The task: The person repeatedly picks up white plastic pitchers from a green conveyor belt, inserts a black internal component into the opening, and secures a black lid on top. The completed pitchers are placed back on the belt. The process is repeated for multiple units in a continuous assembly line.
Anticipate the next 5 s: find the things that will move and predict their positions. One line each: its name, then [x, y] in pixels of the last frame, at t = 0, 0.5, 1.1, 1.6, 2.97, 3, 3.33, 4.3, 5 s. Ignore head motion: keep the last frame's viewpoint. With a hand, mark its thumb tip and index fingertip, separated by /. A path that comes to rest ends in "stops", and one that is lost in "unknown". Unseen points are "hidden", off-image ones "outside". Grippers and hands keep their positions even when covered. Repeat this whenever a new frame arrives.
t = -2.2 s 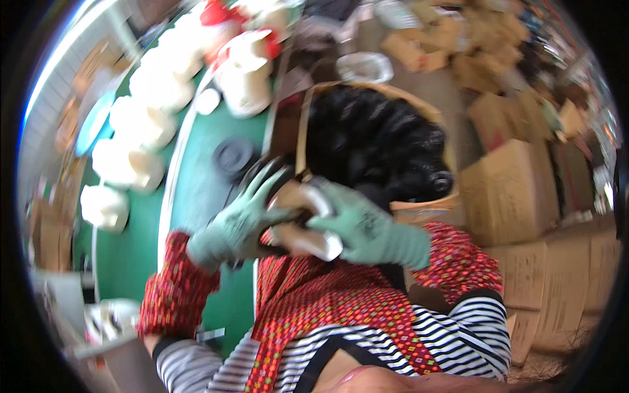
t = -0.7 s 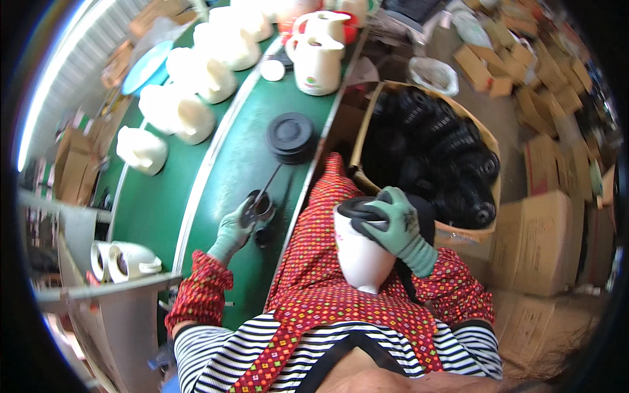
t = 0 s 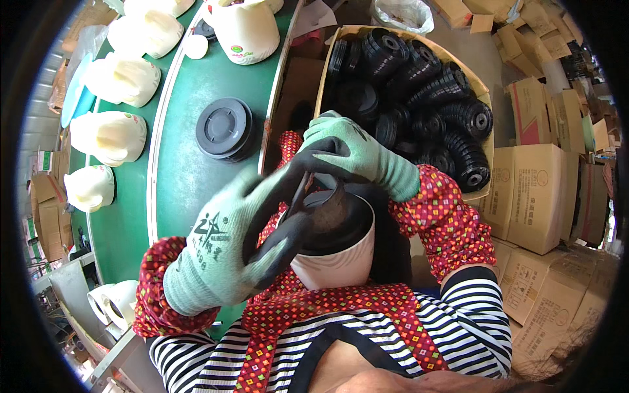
white plastic pitcher: [332, 251] [332, 251] [332, 251] [328, 265] [112, 204] [112, 201] [113, 189] stops
white plastic pitcher: [122, 303] [122, 303] [122, 303] [122, 303] [122, 303] [122, 303] [121, 316] [196, 275] [204, 268]
metal socket wrench with rod handle: [320, 199] [316, 195] [310, 217] [290, 183] [216, 220] stops
round black lid: [332, 224] [332, 224] [332, 224] [317, 244] hidden hidden hidden hidden hidden
left hand: [290, 228]/[292, 170] [420, 222]/[428, 177] [293, 183]/[294, 153] [263, 176]/[261, 170] [106, 204]/[114, 211] [105, 202]/[113, 209] [119, 257]/[108, 283] [203, 300]/[167, 290] [190, 267]/[192, 242]
right hand: [305, 167]/[303, 154] [319, 194]/[304, 179] [335, 214]/[324, 177] [338, 258]/[328, 201] [263, 198]/[253, 195] [263, 199]/[254, 195] [274, 205]/[263, 204] [245, 231]/[236, 203] [218, 163]/[215, 112]

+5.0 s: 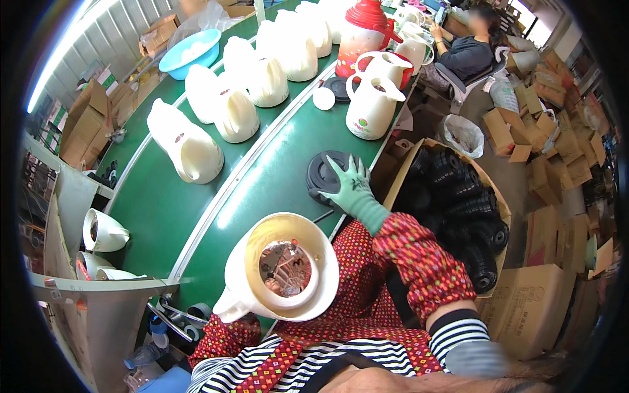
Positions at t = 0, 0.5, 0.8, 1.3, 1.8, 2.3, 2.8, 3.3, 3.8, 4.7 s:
white plastic pitcher: [280, 267] [282, 257] [319, 273] [347, 279] [364, 284] [375, 283] [360, 290] [359, 285] [371, 302] [378, 290]
round black lid: [329, 174] [332, 186] [361, 257] [390, 257] [413, 269] [421, 275] [414, 288] [426, 292] hidden hidden
left hand: [255, 262]/[264, 244] [253, 260]/[267, 243] [294, 260]/[311, 244] [286, 255]/[285, 239] [296, 234]/[298, 232] [316, 249]/[320, 242] [300, 246]/[312, 246] [302, 256]/[323, 245] [354, 272]/[359, 235] [363, 323]/[386, 293]
right hand: [315, 196]/[329, 157] [328, 210]/[336, 165] [360, 286]/[367, 223] [405, 237]/[383, 229] [416, 269]/[407, 232] [402, 298]/[437, 248] [431, 287]/[418, 244] [411, 312]/[428, 267] [385, 306]/[387, 273] [388, 316]/[382, 292]

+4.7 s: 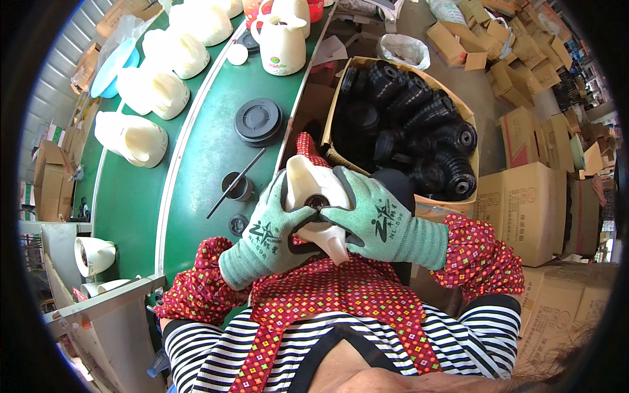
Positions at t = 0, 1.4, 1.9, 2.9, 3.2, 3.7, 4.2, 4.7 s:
white plastic pitcher: [316, 206] [347, 185] [336, 183] [336, 183] [343, 201] [335, 180] [148, 193] [112, 168]
metal socket wrench with rod handle: [237, 186] [296, 154] [349, 145] [338, 167] [302, 152] [227, 187] [222, 184] [222, 184]
round black lid: hidden [346, 162] [342, 168] [334, 177] [341, 176] [354, 131] hidden hidden
left hand: [316, 248]/[323, 207] [269, 174]/[274, 150] [439, 172]/[428, 166] [328, 151]/[342, 141] [281, 157]/[278, 154] [247, 210]/[219, 178] [143, 222]/[148, 215] [105, 171]/[109, 187]
right hand: [341, 234]/[321, 208] [344, 152]/[329, 118] [341, 148]/[330, 146] [347, 178]/[355, 149] [356, 209]/[352, 159] [374, 133]/[368, 133] [284, 157]/[279, 152] [292, 177]/[286, 172]

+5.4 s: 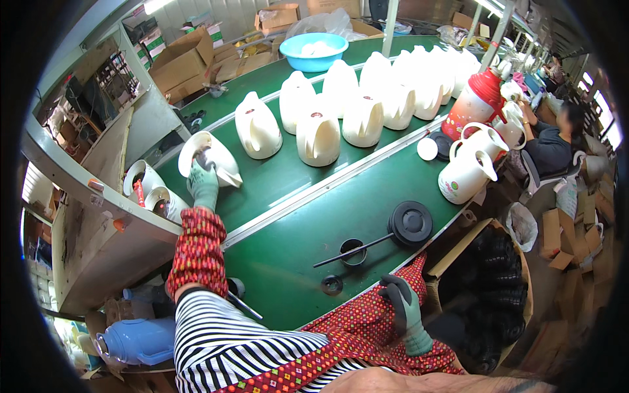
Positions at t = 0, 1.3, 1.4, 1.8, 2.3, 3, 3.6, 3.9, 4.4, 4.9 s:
white plastic pitcher: [208, 160] [368, 297] [357, 287] [353, 277] [399, 302] [435, 339] [423, 335] [412, 355] [414, 351] [419, 346]
round black lid: [412, 222] [412, 222] [412, 222] [410, 221] [436, 300] [466, 348] [454, 338] [434, 366] [447, 359] [454, 360]
left hand: [213, 163]/[199, 158] [354, 294]/[360, 269] [346, 288]/[351, 263] [340, 276]/[344, 254] [384, 301]/[391, 278] [379, 299]/[384, 287] [367, 292]/[377, 282] [372, 324]/[386, 311] [375, 328]/[389, 316] [380, 317]/[394, 303]
right hand: [390, 288]/[385, 278] [418, 274]/[403, 260] [401, 250]/[421, 220] [396, 235]/[406, 204] [422, 324]/[445, 278] [463, 362]/[484, 308] [463, 331]/[457, 302] [435, 360]/[443, 328] [425, 373]/[466, 330] [427, 379]/[471, 331]

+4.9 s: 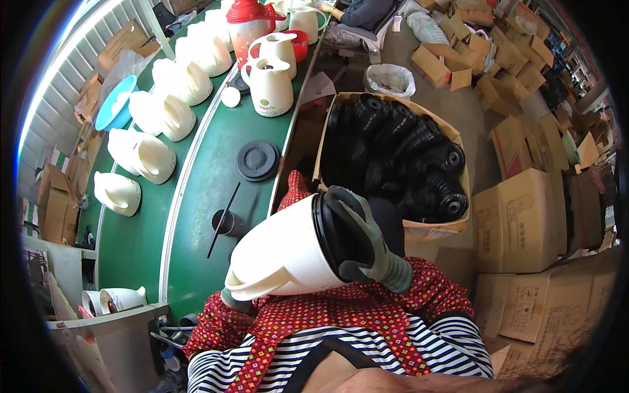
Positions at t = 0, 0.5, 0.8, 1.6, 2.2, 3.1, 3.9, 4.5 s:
white plastic pitcher: [285, 250] [295, 245] [294, 244] [298, 238] [307, 243] [304, 243] [316, 241] [297, 250]
round black lid: [334, 236] [344, 223] [346, 218] [351, 223] [360, 230] [342, 219] [372, 224] [354, 235]
left hand: [268, 249]/[277, 230] [240, 227]/[279, 224] [269, 248]/[276, 227] [276, 248]/[279, 223] [276, 241]/[280, 215] [281, 247]/[294, 238] [268, 224]/[256, 206] [254, 228]/[243, 215]
right hand: [336, 270]/[334, 197] [345, 222]/[339, 186] [345, 241]/[347, 181] [349, 253]/[349, 181] [356, 251]/[357, 190] [338, 238]/[344, 192] [362, 199]/[329, 195] [352, 220]/[321, 208]

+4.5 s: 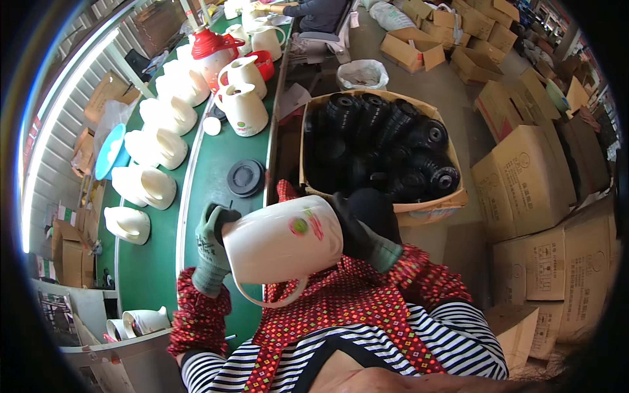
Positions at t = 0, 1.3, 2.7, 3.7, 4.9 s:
white plastic pitcher: [283, 241] [272, 233] [308, 226] [305, 207] [305, 207]
metal socket wrench with rod handle: [222, 230] [222, 230] [222, 230] [263, 188] [309, 188]
round black lid: [340, 222] hidden hidden [298, 181] [298, 181]
left hand: [247, 231]/[236, 220] [266, 240]/[252, 191] [312, 269]/[314, 235] [252, 215]/[254, 196] [298, 192]/[314, 175]
right hand: [335, 208]/[307, 203] [318, 243]/[288, 214] [322, 172]/[307, 190] [304, 184]/[283, 155] [320, 208]/[320, 176]

